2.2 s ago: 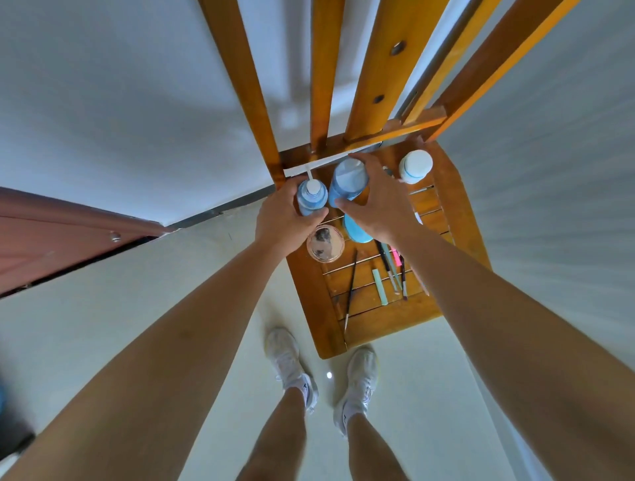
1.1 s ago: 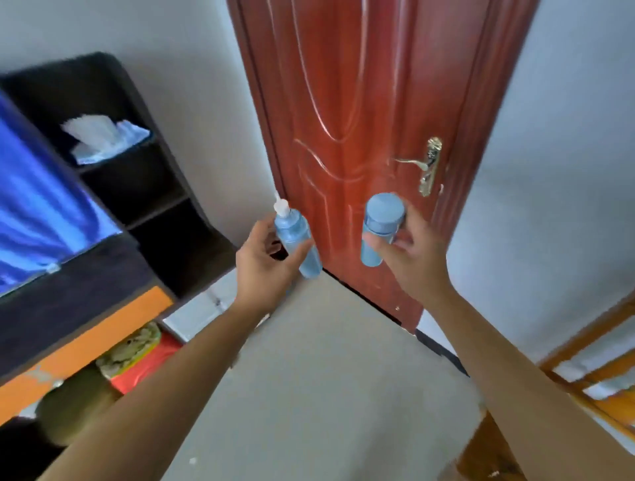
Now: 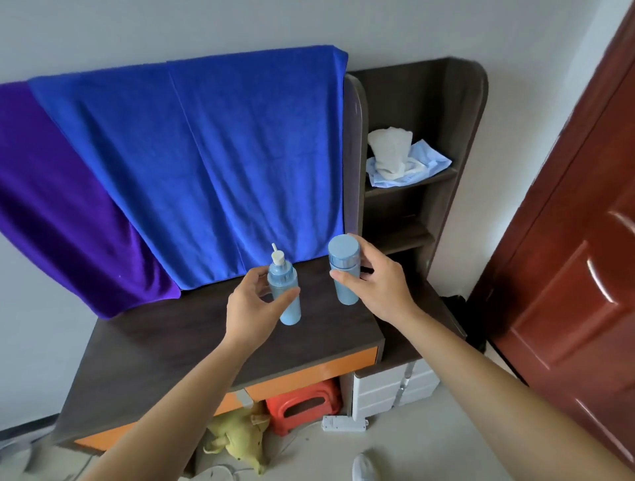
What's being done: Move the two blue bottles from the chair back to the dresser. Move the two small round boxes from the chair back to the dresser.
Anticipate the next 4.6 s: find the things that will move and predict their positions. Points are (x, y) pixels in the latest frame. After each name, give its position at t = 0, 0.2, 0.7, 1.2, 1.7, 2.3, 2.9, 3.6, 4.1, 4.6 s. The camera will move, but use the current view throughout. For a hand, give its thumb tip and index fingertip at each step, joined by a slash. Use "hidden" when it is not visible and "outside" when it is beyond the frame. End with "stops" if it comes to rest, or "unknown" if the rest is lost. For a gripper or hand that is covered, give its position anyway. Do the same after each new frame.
blue pump bottle: (285, 290) (291, 262) (301, 260) (312, 256) stops
blue bottle with flat cap: (345, 268) (343, 251) (331, 257) (333, 252) stops
left hand: (297, 292)/(279, 272) (303, 264)/(288, 249) (308, 259)/(298, 251) (318, 257)/(309, 246) (300, 192)/(295, 170) outside unknown
right hand: (332, 271)/(345, 234) (331, 248)/(341, 224) (321, 257)/(330, 241) (328, 252)/(340, 232) (346, 212)/(354, 190) outside unknown

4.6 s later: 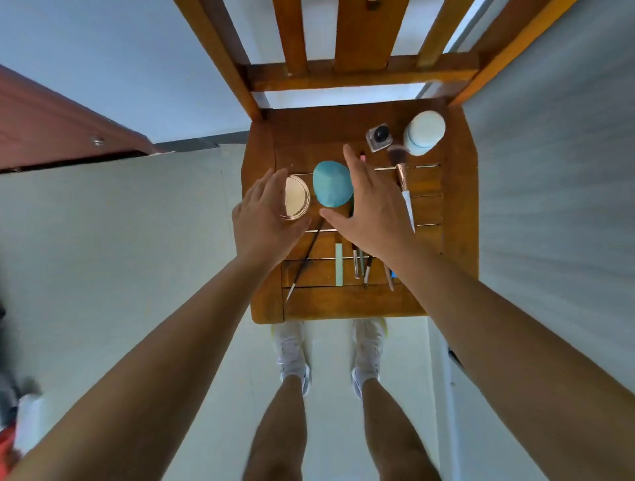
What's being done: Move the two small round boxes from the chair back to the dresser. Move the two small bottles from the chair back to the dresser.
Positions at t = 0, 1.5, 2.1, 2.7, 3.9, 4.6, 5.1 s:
round rose-gold box: (293, 196) hidden hidden hidden outside outside outside
round teal box: (332, 183) hidden hidden hidden outside outside outside

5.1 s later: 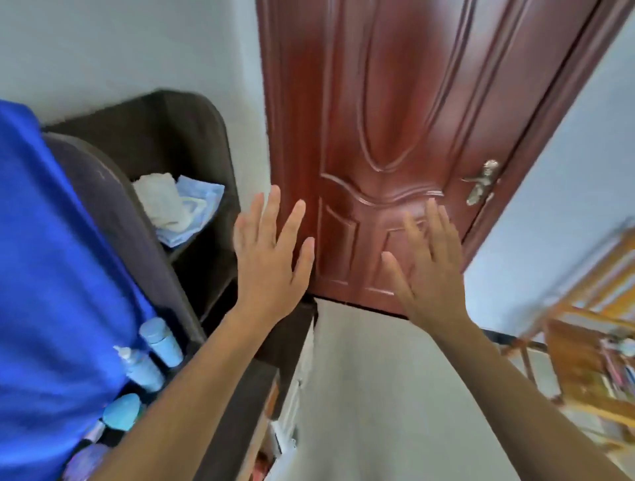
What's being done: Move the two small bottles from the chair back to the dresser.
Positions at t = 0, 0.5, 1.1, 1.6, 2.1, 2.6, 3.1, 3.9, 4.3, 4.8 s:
small glass bottle with black cap: hidden hidden (615, 348) (615, 348) (615, 348) (615, 348) (618, 343) outside outside outside
small white-capped bottle: (626, 347) (626, 347) (626, 347) (626, 347) (626, 347) (626, 347) outside outside outside outside
left hand: (307, 238)/(296, 203) outside outside outside outside (632, 346)/(619, 333) (624, 347)/(615, 342) outside outside outside
right hand: (390, 251)/(409, 212) outside outside outside outside outside outside outside outside outside/(623, 407)

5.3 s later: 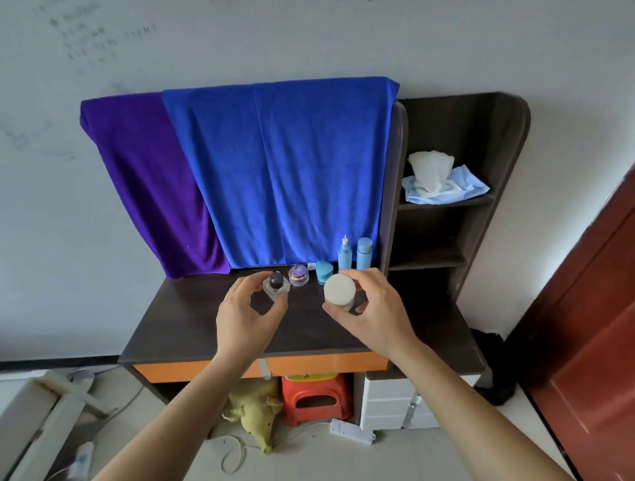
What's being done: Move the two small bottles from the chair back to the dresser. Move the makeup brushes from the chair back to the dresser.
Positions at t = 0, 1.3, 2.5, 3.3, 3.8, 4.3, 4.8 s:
small glass bottle with black cap: (276, 285) (252, 274) hidden hidden hidden hidden hidden
small white-capped bottle: (339, 292) (275, 280) (275, 272) stops
left hand: (284, 295)/(275, 278) (255, 278)/(254, 275) (324, 226)/(341, 205) unknown
right hand: (326, 307)/(340, 274) (265, 278)/(275, 266) (353, 279)/(387, 270) unknown

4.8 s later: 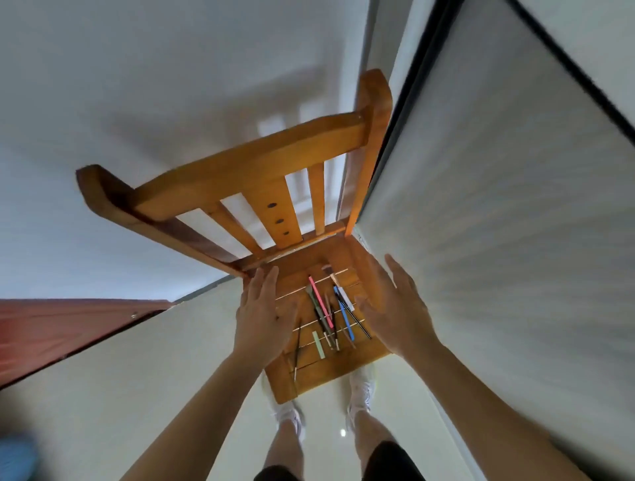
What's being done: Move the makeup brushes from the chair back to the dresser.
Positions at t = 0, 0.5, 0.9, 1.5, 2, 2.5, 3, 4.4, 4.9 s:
pink pen and green makeup brush: (319, 305) (319, 305) (316, 293) (303, 299) (232, 294) outside hidden outside outside
white makeup brush and black pencil: (342, 295) (342, 295) (339, 294) (343, 294) (305, 273) outside hidden outside outside
left hand: (297, 287)/(275, 262) (319, 301)/(307, 292) (318, 298)/(316, 297) (304, 290)/(302, 290) (230, 287)/(227, 285) unknown
right hand: (356, 293)/(373, 252) (337, 303)/(351, 285) (337, 303)/(344, 297) (338, 297)/(345, 299) (300, 282)/(304, 285) outside unknown

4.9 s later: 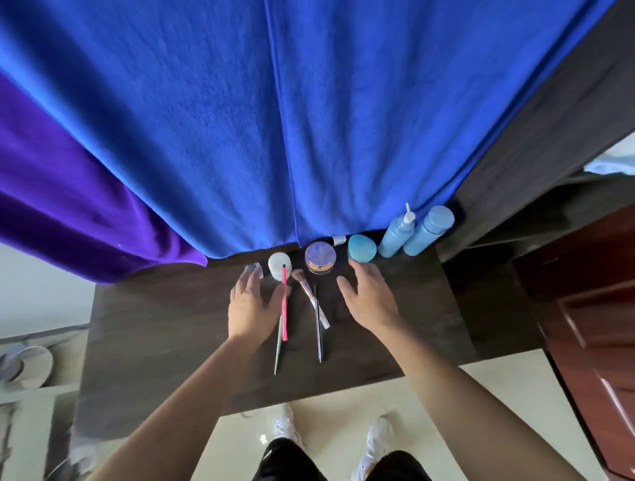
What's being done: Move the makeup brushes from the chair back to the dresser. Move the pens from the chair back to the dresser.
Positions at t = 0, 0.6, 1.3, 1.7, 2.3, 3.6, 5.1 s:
left hand: (284, 285)/(259, 268) (472, 218)/(455, 144) unknown
right hand: (340, 277)/(351, 260) (597, 241)/outside unknown

